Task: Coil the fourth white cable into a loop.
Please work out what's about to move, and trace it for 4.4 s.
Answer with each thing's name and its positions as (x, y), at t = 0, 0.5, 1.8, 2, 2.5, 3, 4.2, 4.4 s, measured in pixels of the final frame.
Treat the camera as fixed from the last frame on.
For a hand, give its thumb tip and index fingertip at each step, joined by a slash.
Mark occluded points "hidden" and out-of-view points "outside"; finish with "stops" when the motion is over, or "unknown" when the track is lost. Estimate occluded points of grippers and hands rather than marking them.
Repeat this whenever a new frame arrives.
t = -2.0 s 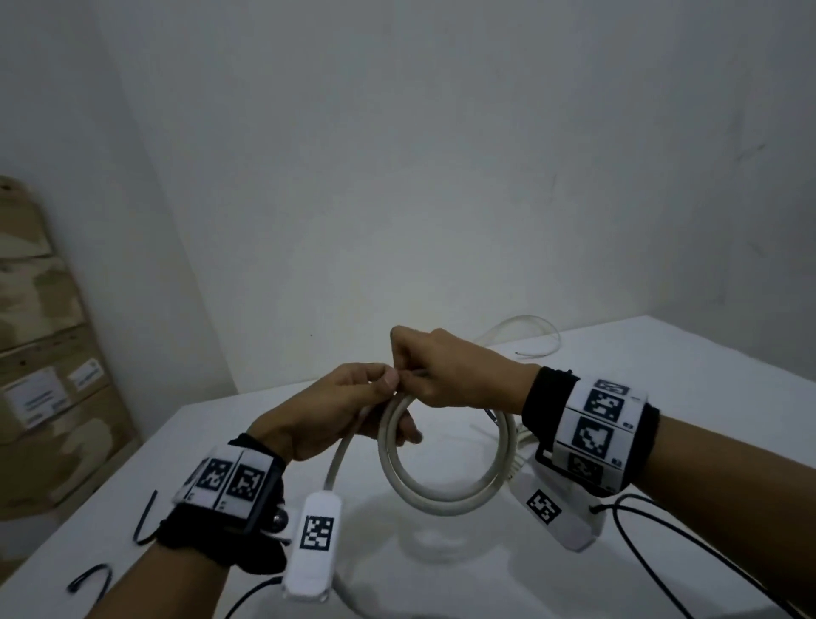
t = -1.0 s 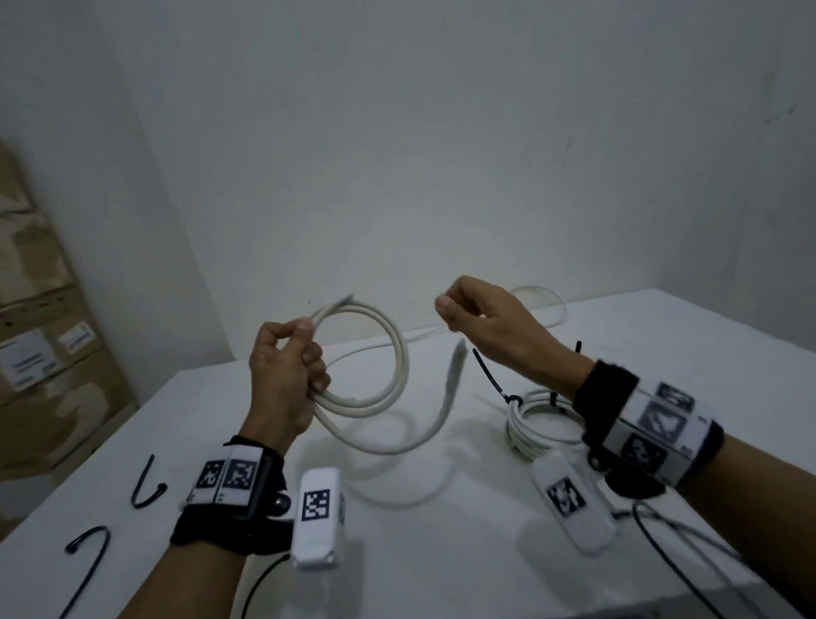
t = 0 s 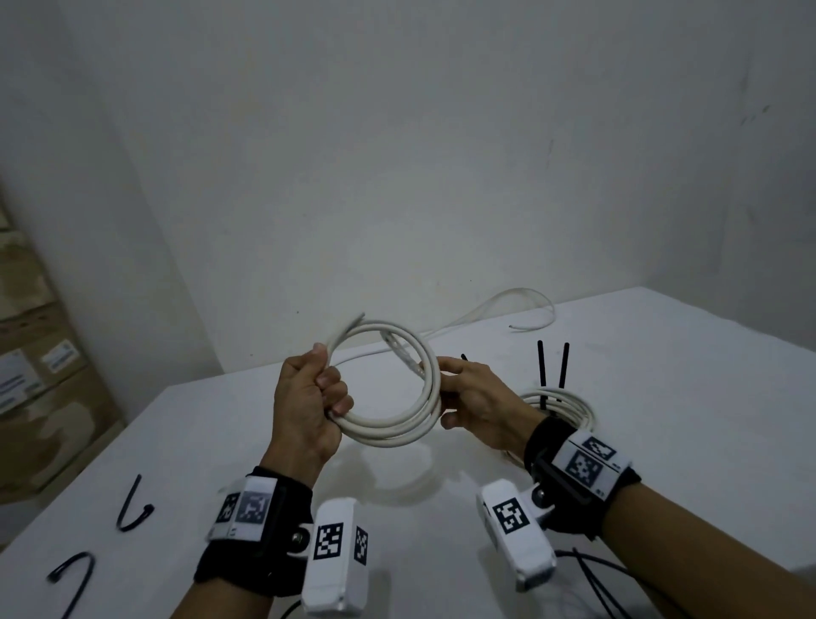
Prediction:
thick white cable: (383, 383) (389, 386) (356, 454) (351, 422) (299, 449) (266, 465) (15, 522) (67, 495)
black zip tie: (80, 576) (80, 576) (80, 576) (80, 576) (80, 576) (80, 576) (74, 584) (85, 597)
left hand: (319, 345)/(314, 363) (328, 350)/(322, 368) (365, 364)/(350, 367) (312, 362)/(334, 402) (246, 391)/(255, 429) (207, 407)/(200, 456) outside (16, 426)/(18, 443)
right hand: (427, 381)/(414, 373) (439, 374)/(422, 373) (355, 385)/(376, 399) (367, 360)/(383, 377) (310, 383)/(315, 392) (280, 402)/(283, 400) outside (162, 609)/(171, 601)

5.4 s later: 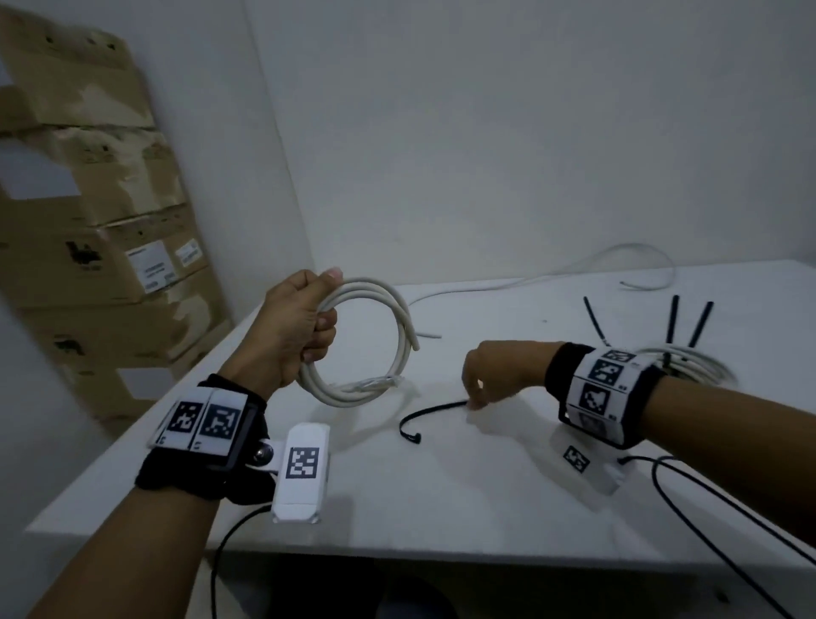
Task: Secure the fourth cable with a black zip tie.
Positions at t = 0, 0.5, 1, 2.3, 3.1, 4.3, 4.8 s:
thick white cable: (357, 342) (398, 339) (466, 334) (555, 390) (566, 392) (607, 424) (627, 429)
black zip tie: (428, 411) (426, 429) (543, 322) (588, 299) (603, 333) (645, 346) (648, 325)
left hand: (335, 266)/(318, 295) (387, 268)/(364, 293) (446, 258)/(430, 289) (576, 293)/(572, 337) (562, 320)/(577, 360) (628, 337)/(625, 350) (651, 341)/(634, 376)
right hand: (466, 404)/(475, 397) (446, 415)/(448, 409) (543, 324)/(562, 318) (579, 306)/(574, 315) (586, 326)/(598, 340) (606, 302)/(621, 312) (610, 265)/(623, 277)

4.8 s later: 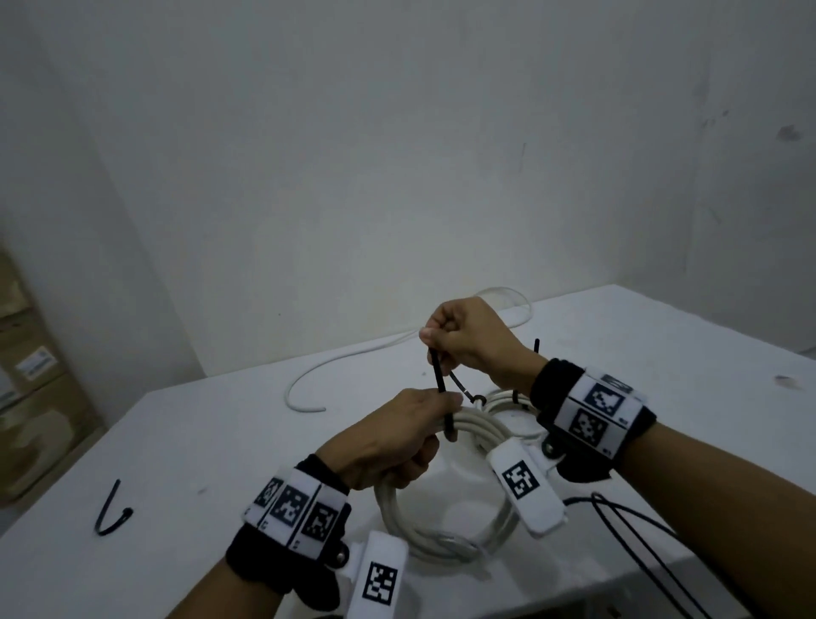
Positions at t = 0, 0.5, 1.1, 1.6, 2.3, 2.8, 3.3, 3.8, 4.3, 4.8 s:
thick white cable: (446, 485) (425, 484) (416, 483) (420, 474) (422, 488) (421, 488) (427, 483) (426, 469) (426, 470) (417, 466)
black zip tie: (441, 387) (409, 380) (386, 386) (378, 379) (375, 391) (372, 390) (372, 388) (368, 374) (364, 379) (397, 367)
left hand: (456, 396)/(448, 431) (424, 385)/(424, 429) (401, 391)/(409, 420) (391, 383)/(404, 411) (387, 395)/(398, 426) (383, 397)/(395, 429) (385, 394)/(396, 428) (382, 380)/(392, 413) (379, 383)/(390, 421) (406, 373)/(412, 414)
right hand: (420, 332)/(429, 342) (409, 386)/(410, 389) (447, 420)/(440, 448) (452, 420)/(455, 449) (456, 473)/(465, 472) (452, 465)/(445, 462) (455, 445)/(460, 459) (449, 450)/(467, 446) (454, 450)/(459, 454) (445, 351)/(442, 341)

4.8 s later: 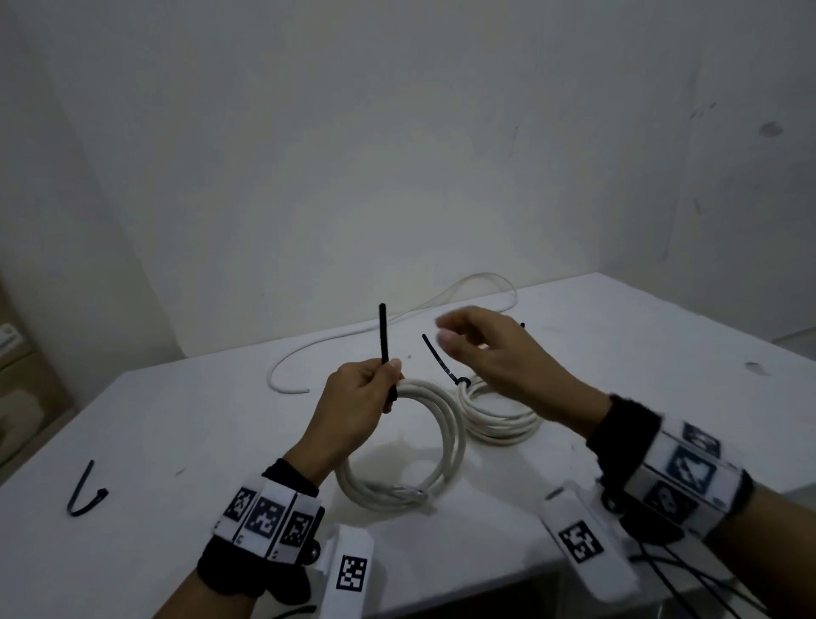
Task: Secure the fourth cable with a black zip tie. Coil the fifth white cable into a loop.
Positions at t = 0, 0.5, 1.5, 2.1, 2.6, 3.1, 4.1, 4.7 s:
thick white cable: (403, 445) (425, 469) (430, 457) (376, 451) stops
black zip tie: (384, 347) (405, 366) (408, 356) (356, 396) stops
thin white cable: (399, 316) (399, 316) (399, 316) (399, 316) (387, 318) (390, 327) (328, 439) (343, 417)
left hand: (394, 354)/(398, 395) (416, 372)/(421, 414) (426, 377)/(419, 391) (317, 404)/(327, 388) (289, 399)/(300, 390) (288, 362)/(283, 383) (271, 363)/(269, 370) (299, 351)/(321, 351)
right hand: (434, 331)/(431, 321) (396, 358)/(395, 363) (457, 430)/(457, 399) (406, 410)/(407, 399) (387, 437)/(394, 429) (381, 443)/(374, 410) (379, 399)/(355, 425) (315, 363)/(338, 352)

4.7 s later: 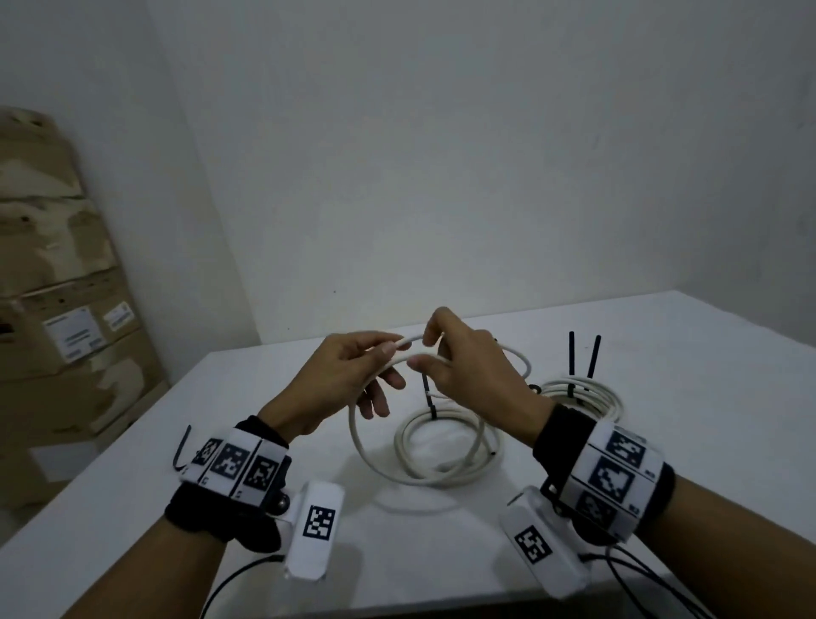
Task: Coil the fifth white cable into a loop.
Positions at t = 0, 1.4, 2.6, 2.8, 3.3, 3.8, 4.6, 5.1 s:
thin white cable: (423, 408) (426, 419) (433, 386) (442, 385) (425, 380) (436, 374) (429, 378) (410, 378)
left hand: (393, 341)/(412, 343) (409, 349)/(404, 354) (368, 348)/(369, 359) (377, 374)/(379, 383) (385, 327)/(393, 341) (385, 341)/(399, 340) (396, 355)/(403, 358) (381, 316)/(394, 325)
right hand: (407, 353)/(428, 346) (402, 356)/(433, 361) (445, 338)/(444, 336) (448, 330)/(446, 333) (434, 324)/(426, 327) (449, 309)/(433, 303) (435, 315)/(419, 307) (427, 357)/(414, 325)

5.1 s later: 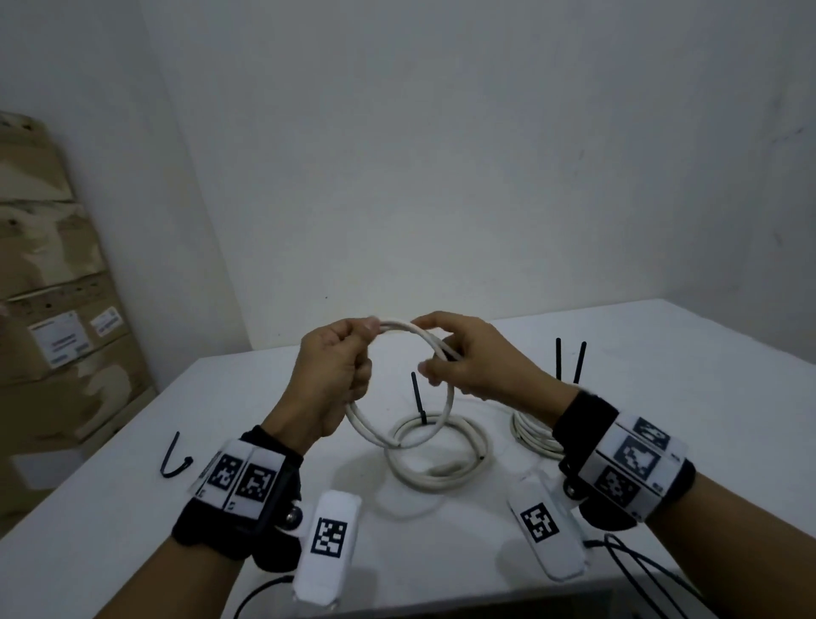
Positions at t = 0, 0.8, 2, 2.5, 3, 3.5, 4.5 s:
thin white cable: (400, 383) (384, 348) (382, 344) (387, 357) (419, 374) (423, 351) (410, 352)
left hand: (372, 322)/(385, 330) (290, 301)/(300, 309) (321, 315)/(336, 323) (346, 356)/(361, 360) (401, 354)/(420, 386) (382, 368)/(424, 371) (373, 346)/(408, 368)
right hand: (417, 362)/(404, 331) (454, 340)/(445, 361) (384, 384)/(379, 389) (387, 373)/(387, 387) (391, 333)/(407, 361) (395, 369)/(408, 396) (406, 403)/(399, 357)

